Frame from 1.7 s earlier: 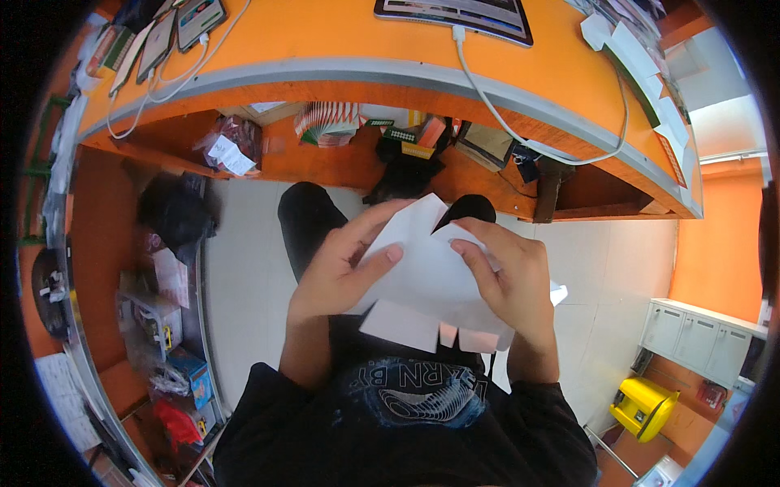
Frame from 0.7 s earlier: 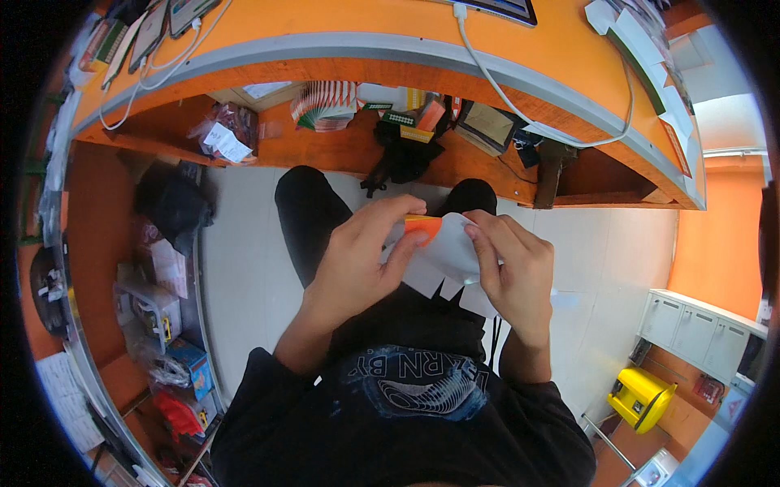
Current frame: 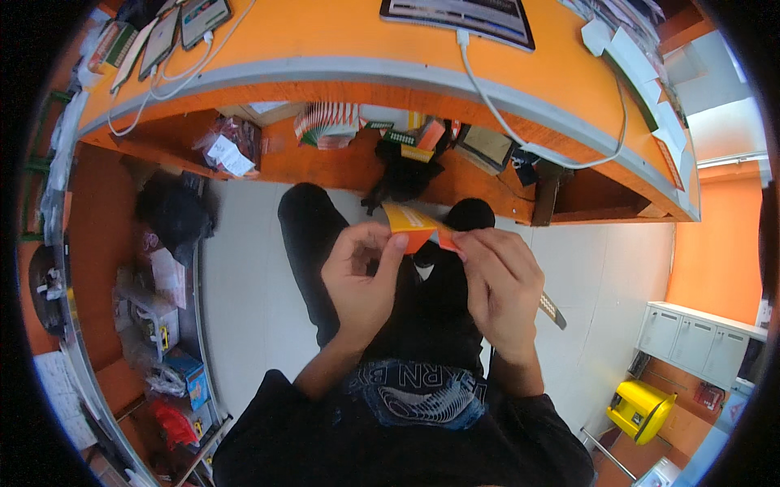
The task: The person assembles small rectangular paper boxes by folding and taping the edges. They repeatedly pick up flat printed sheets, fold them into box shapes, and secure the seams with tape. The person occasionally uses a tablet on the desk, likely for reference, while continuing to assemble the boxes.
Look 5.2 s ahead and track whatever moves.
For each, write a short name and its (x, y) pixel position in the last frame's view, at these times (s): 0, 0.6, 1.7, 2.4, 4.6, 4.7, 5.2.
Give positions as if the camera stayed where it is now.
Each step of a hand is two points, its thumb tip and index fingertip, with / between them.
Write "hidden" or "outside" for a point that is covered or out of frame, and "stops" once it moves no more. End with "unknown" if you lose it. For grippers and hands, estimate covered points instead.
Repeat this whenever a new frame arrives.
printed paper food box: (424, 234) (374, 240) (379, 250) (384, 242) (471, 252) (458, 261) (461, 246)
left hand: (402, 238)/(390, 230) (415, 277)/(405, 248) (413, 296)/(406, 264) (415, 285)/(410, 268) (419, 260)/(427, 238) (418, 268)/(425, 246) (415, 255)/(410, 238)
right hand: (467, 260)/(460, 241) (424, 273)/(424, 253) (436, 297)/(440, 280) (436, 295)/(443, 281) (480, 248)/(491, 224) (460, 258)/(469, 239) (467, 255)/(488, 240)

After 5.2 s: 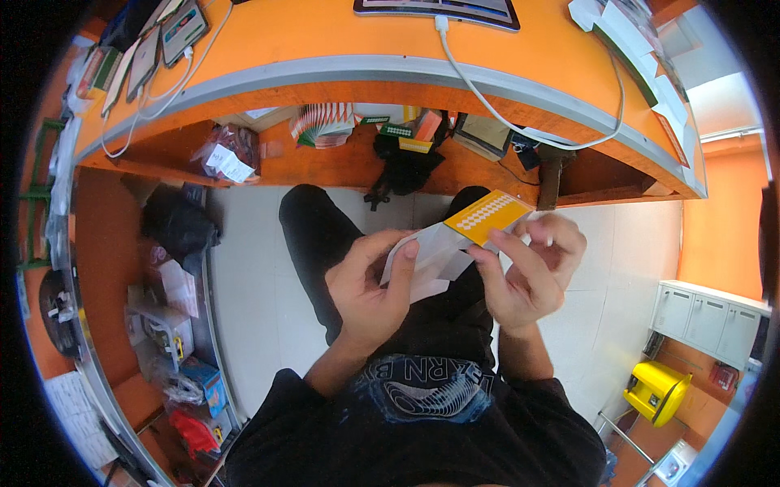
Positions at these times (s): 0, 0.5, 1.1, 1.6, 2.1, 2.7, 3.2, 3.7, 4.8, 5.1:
printed paper food box: (458, 239) (470, 235) (462, 240) (459, 238) (460, 236) (416, 234) (392, 227) (445, 223) (469, 280) (483, 278)
left hand: (413, 251)/(406, 233) (429, 258)/(426, 243) (434, 267)/(431, 257) (431, 265)/(426, 256) (435, 267)/(431, 256) (371, 231)/(355, 229) (330, 219)/(297, 206) (378, 227)/(391, 202) (406, 240)/(402, 223) (413, 250)/(412, 234)
right hand: (466, 247)/(485, 231) (454, 264)/(455, 240) (448, 268)/(452, 256) (447, 268)/(451, 252) (442, 266)/(447, 254) (418, 284)/(412, 263) (454, 226)/(448, 213) (431, 255)/(430, 242) (434, 235)/(437, 222) (448, 225)/(452, 209)

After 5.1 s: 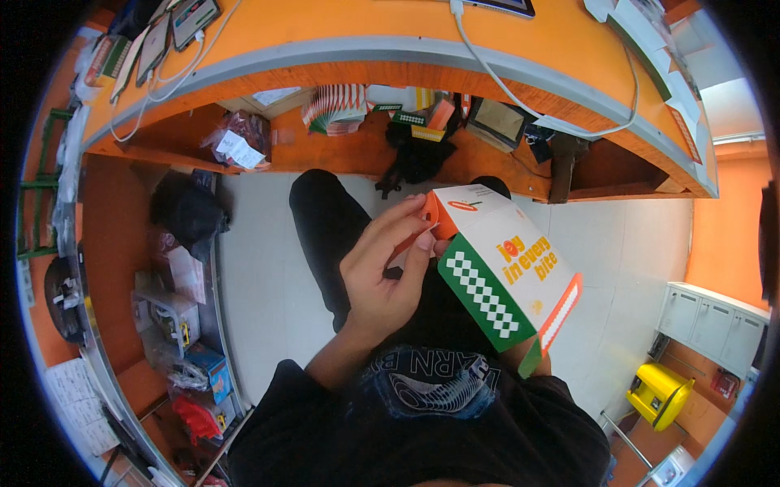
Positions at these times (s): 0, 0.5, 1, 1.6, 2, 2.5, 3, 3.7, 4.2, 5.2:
printed paper food box: (494, 265) (495, 263) (499, 260) (411, 219) (409, 235) (377, 227) (395, 229) (389, 241) (375, 255) (379, 252)
left hand: (425, 234)/(423, 219) (421, 244)/(423, 229) (431, 246)/(438, 227) (374, 210)/(366, 202) (398, 237)/(366, 216) (430, 219)/(418, 203) (417, 220)/(414, 209) (428, 230)/(409, 202) (425, 248)/(408, 216) (435, 251)/(419, 218)
right hand: (459, 211)/(464, 196) (461, 219)/(468, 199) (459, 221)/(469, 195) (464, 243)/(488, 208) (466, 234)/(458, 197) (447, 238)/(442, 205) (444, 222)/(449, 215) (443, 223)/(442, 217) (443, 230)/(444, 223) (454, 241)/(460, 234)

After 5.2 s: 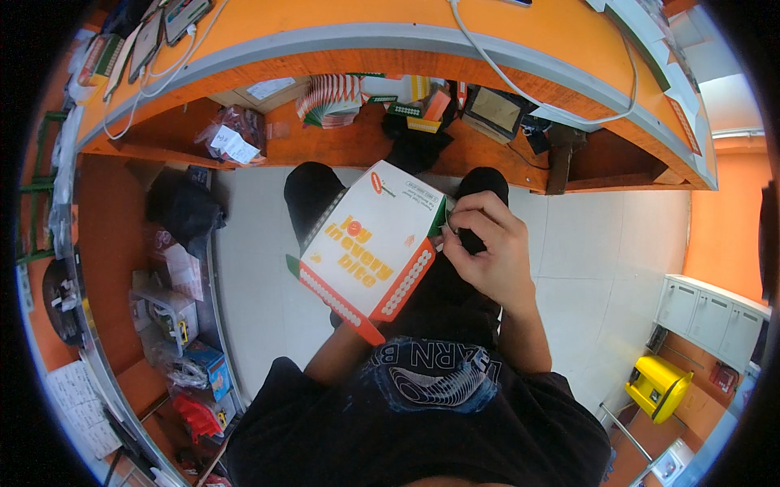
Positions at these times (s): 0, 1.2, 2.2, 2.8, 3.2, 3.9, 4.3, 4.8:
printed paper food box: (375, 243) (373, 255) (375, 234) (392, 207) (449, 183) (446, 228) (448, 227) (439, 244)
left hand: (432, 241)/(416, 208) (429, 251)/(417, 218) (430, 240)/(416, 208) (435, 226)/(430, 210) (393, 230)/(364, 202) (417, 198)/(418, 181) (420, 228)/(432, 190) (408, 241)/(428, 202)
right hand: (452, 231)/(458, 224) (459, 244)/(466, 236) (452, 246)/(450, 228) (439, 235)/(448, 205) (473, 219)/(472, 193) (477, 244)/(469, 223) (462, 222)/(463, 195) (447, 220)/(444, 198)

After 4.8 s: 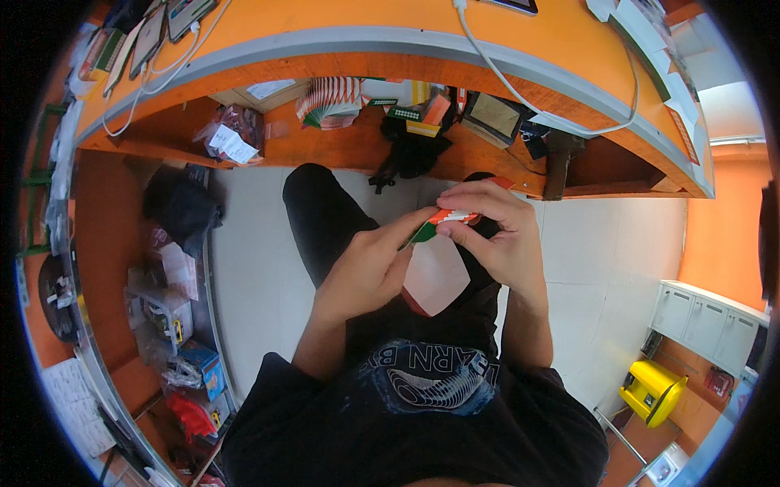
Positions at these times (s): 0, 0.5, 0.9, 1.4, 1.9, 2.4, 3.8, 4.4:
printed paper food box: (439, 250) (431, 255) (425, 258) (429, 234) (432, 238) (436, 236) (448, 239) (448, 241)
left hand: (408, 247)/(429, 208) (428, 230)/(425, 216) (419, 227)/(421, 217) (408, 210)/(394, 193) (399, 223)/(392, 213) (401, 229)/(398, 212) (414, 246)/(407, 234) (409, 236)/(406, 225)
right hand: (447, 226)/(445, 204) (447, 225)/(443, 210) (454, 215)/(450, 204) (421, 213)/(438, 196) (423, 223)/(431, 206) (422, 232)/(426, 212) (428, 243)/(429, 225) (425, 240)/(424, 224)

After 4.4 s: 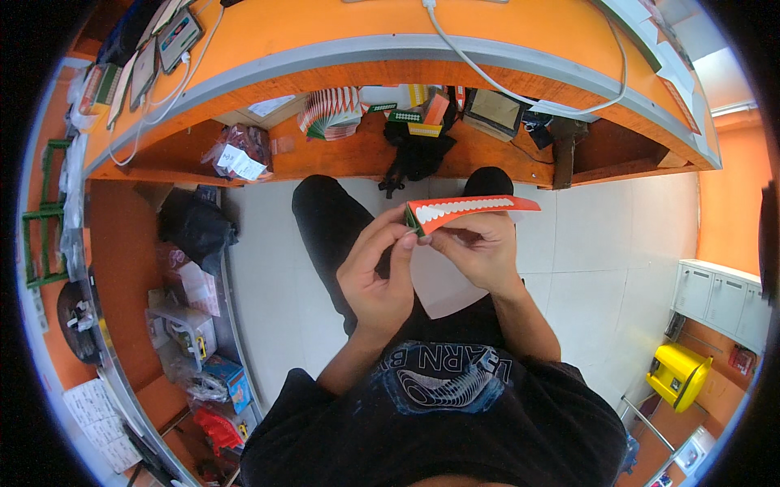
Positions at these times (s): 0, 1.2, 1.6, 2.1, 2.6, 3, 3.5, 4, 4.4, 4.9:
printed paper food box: (448, 237) (431, 249) (428, 261) (428, 277) (434, 259) (411, 247) (399, 229) (398, 233) stops
left hand: (409, 236)/(406, 226) (379, 216)/(382, 226) (369, 209)/(381, 225) (396, 226)/(399, 239) (434, 238)/(425, 216) (403, 226)/(399, 214) (409, 234)/(406, 220) (411, 239)/(409, 226) (412, 242)/(410, 228) (416, 246)/(413, 230)
right hand: (426, 239)/(423, 224) (440, 223)/(472, 198) (445, 215)/(447, 203) (437, 228)/(443, 221) (441, 221)/(436, 196) (443, 236)/(440, 219) (435, 236)/(433, 224) (433, 242)/(433, 231) stops

